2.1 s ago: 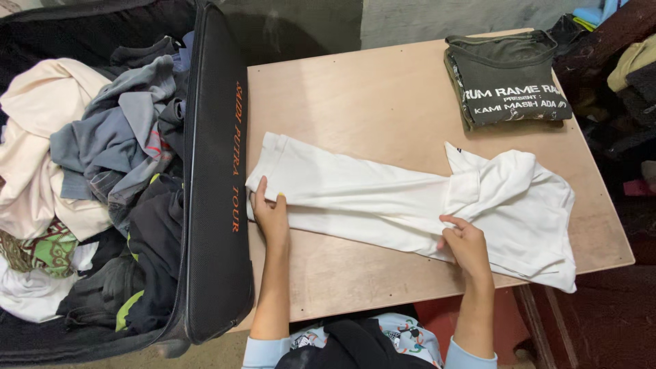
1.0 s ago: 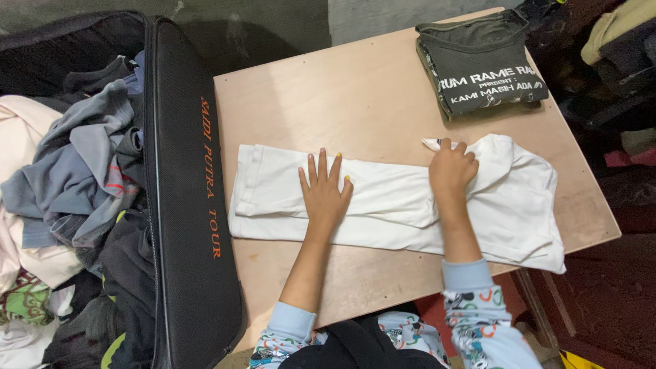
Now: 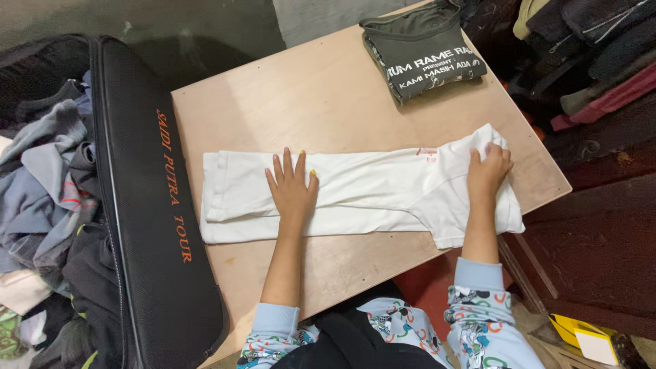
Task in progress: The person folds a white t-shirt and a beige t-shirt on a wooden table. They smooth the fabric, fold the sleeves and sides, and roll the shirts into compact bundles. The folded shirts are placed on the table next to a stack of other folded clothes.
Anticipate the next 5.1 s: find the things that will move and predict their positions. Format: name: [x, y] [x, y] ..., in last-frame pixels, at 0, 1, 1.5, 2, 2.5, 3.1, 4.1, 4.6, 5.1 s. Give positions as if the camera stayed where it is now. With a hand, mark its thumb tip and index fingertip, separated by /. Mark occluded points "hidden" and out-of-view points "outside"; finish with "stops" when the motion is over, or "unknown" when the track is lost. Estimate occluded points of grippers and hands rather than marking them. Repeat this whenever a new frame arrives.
white t-shirt: [369, 193] [372, 195] [359, 203] [363, 199] [369, 194] [393, 185] [387, 185] [386, 188] [379, 178]
left hand: [313, 174]/[302, 153] [311, 174]/[299, 152] [427, 228]/[442, 201] [433, 228]/[444, 219] [313, 167]/[300, 150] [269, 176]/[258, 161] [262, 173]/[247, 156] [286, 186]/[268, 167] [301, 168]/[278, 145]
right hand: [475, 153]/[487, 147] [521, 151]/[530, 153] [509, 142]/[517, 143] [511, 131]/[530, 121] [417, 161]/[442, 143] [447, 155]/[463, 135] [357, 174]/[366, 149] [355, 174]/[365, 149] [350, 167]/[362, 143]

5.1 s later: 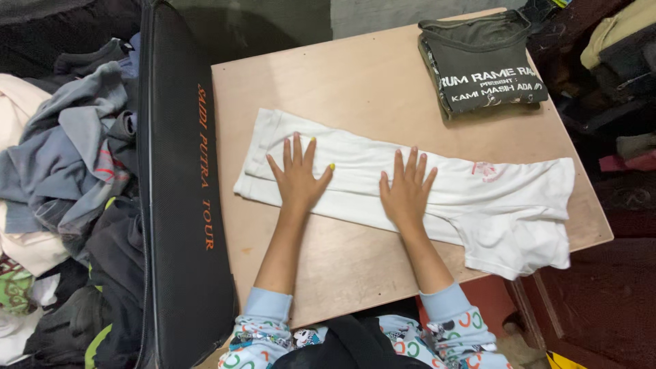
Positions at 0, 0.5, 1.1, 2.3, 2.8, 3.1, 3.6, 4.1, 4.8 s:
left hand: [332, 167]/[312, 139] [324, 157]/[305, 130] [318, 165]/[299, 138] [305, 163]/[293, 139] [291, 165]/[286, 159] [289, 164]/[284, 159] [290, 164]/[278, 151] [288, 164]/[267, 143] [289, 164]/[272, 144]
right hand: [382, 174]/[400, 151] [373, 163]/[391, 142] [370, 175]/[388, 149] [309, 163]/[312, 138] [331, 183]/[340, 152] [398, 179]/[419, 153] stops

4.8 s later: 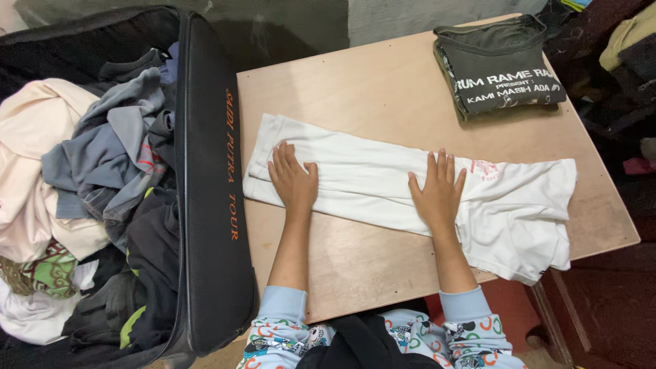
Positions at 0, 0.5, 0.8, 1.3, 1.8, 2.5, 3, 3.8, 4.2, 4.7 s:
left hand: [306, 164]/[290, 145] [307, 164]/[293, 146] [307, 164]/[293, 147] [308, 165]/[302, 143] [307, 164]/[298, 142] [399, 175]/[397, 150] [308, 139]/[299, 124] [328, 141]/[316, 122] [339, 140]/[329, 121] [332, 156]/[329, 140]
right hand: [411, 175]/[433, 154] [411, 175]/[432, 153] [411, 174]/[432, 153] [411, 174]/[433, 153] [430, 179]/[445, 159] [513, 199]/[553, 195] [438, 174]/[460, 156] [408, 170]/[431, 147] [418, 163]/[435, 149] [425, 165]/[440, 152]

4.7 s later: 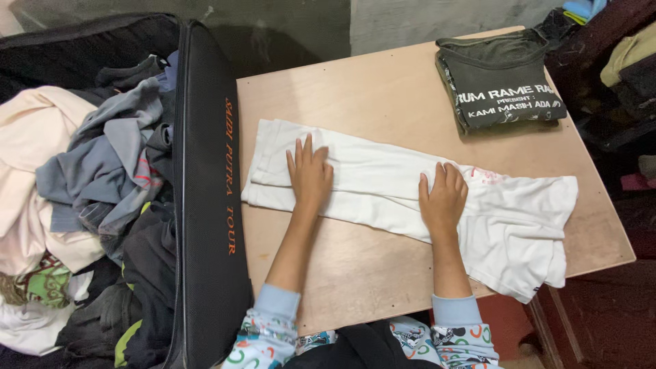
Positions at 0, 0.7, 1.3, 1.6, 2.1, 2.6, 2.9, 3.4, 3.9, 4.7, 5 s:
white t-shirt: [412, 198] [410, 199] [412, 199] [411, 200] [410, 202] [410, 200] [409, 198] [409, 200] [412, 201] [412, 198] [399, 194]
left hand: [327, 166]/[325, 149] [273, 180]/[255, 172] [263, 168]/[260, 167] [260, 164]/[257, 159] [260, 163]/[258, 159] [263, 167]/[258, 169] [262, 176]/[261, 166] [262, 164]/[253, 149] [270, 189]/[256, 167] [304, 136]/[293, 120] [354, 153]/[343, 130]
right hand: [422, 176]/[437, 163] [389, 195]/[388, 190] [400, 191]/[401, 187] [402, 194]/[403, 187] [407, 192]/[407, 188] [399, 208]/[397, 200] [412, 206]/[405, 198] [427, 202]/[423, 194] [417, 208]/[413, 203] [394, 190]/[409, 165] [470, 182]/[487, 170]

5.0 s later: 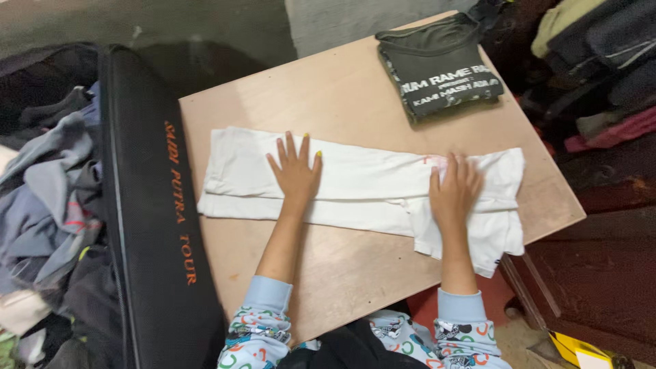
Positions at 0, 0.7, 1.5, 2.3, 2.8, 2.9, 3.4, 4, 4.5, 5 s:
white t-shirt: [369, 191] [362, 192] [367, 185] [361, 183] [360, 181] [360, 183] [357, 183] [377, 187] [379, 188] [388, 188]
left hand: [319, 156]/[305, 134] [317, 153]/[303, 133] [374, 208]/[384, 195] [413, 202]/[413, 198] [408, 184]/[404, 162] [411, 193]/[407, 166] [408, 176]/[411, 163] [346, 170]/[342, 148] [299, 152]/[298, 138] [248, 138]/[244, 133]
right hand: [435, 170]/[449, 155] [518, 172]/[522, 171] [463, 269]/[462, 243] [447, 248]/[447, 238] [493, 182]/[516, 165] [480, 189]/[499, 175] [477, 175]/[501, 165] [463, 177]/[485, 153] [478, 166]/[487, 155] [407, 153]/[409, 152]

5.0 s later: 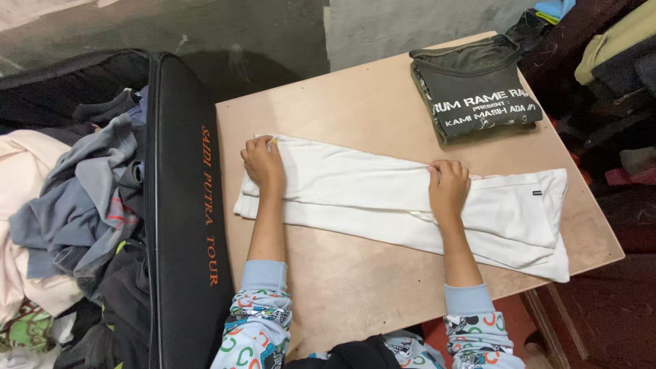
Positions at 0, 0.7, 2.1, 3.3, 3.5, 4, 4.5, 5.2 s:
white t-shirt: [408, 203] [406, 207] [444, 217] [439, 220] [441, 220] [359, 232] [297, 242] [313, 243]
left hand: [272, 144]/[269, 138] [270, 187]/[250, 171] [336, 218]/[334, 196] [349, 228]/[354, 209] [349, 232]/[355, 217] [296, 261]/[289, 238] [327, 250]/[325, 233] [300, 249]/[293, 223]
right hand: [430, 169]/[433, 168] [430, 171]/[433, 166] [411, 203]/[424, 177] [397, 197]/[421, 172] [397, 197]/[420, 172] [304, 223]/[317, 199] [344, 208]/[321, 202] [327, 218]/[333, 186]

